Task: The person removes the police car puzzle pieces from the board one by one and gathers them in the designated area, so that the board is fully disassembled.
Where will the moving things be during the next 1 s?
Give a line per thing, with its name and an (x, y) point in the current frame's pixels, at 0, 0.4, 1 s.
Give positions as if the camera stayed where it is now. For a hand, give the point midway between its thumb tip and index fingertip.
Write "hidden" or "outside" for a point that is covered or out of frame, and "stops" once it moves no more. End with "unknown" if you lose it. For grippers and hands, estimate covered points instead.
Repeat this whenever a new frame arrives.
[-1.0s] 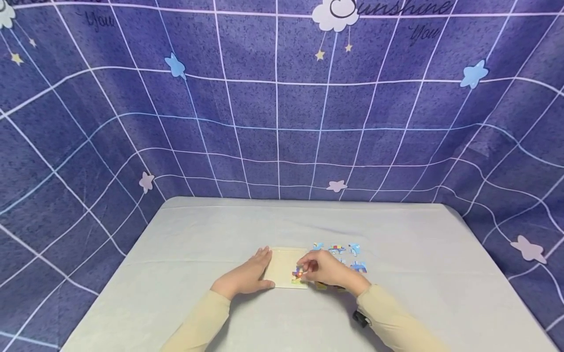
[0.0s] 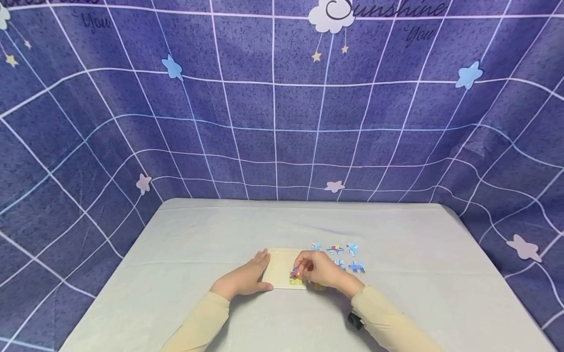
blue and yellow jigsaw piece: (296, 278) (324, 266) (361, 282)
right hand: (293, 273) (322, 262) (359, 277)

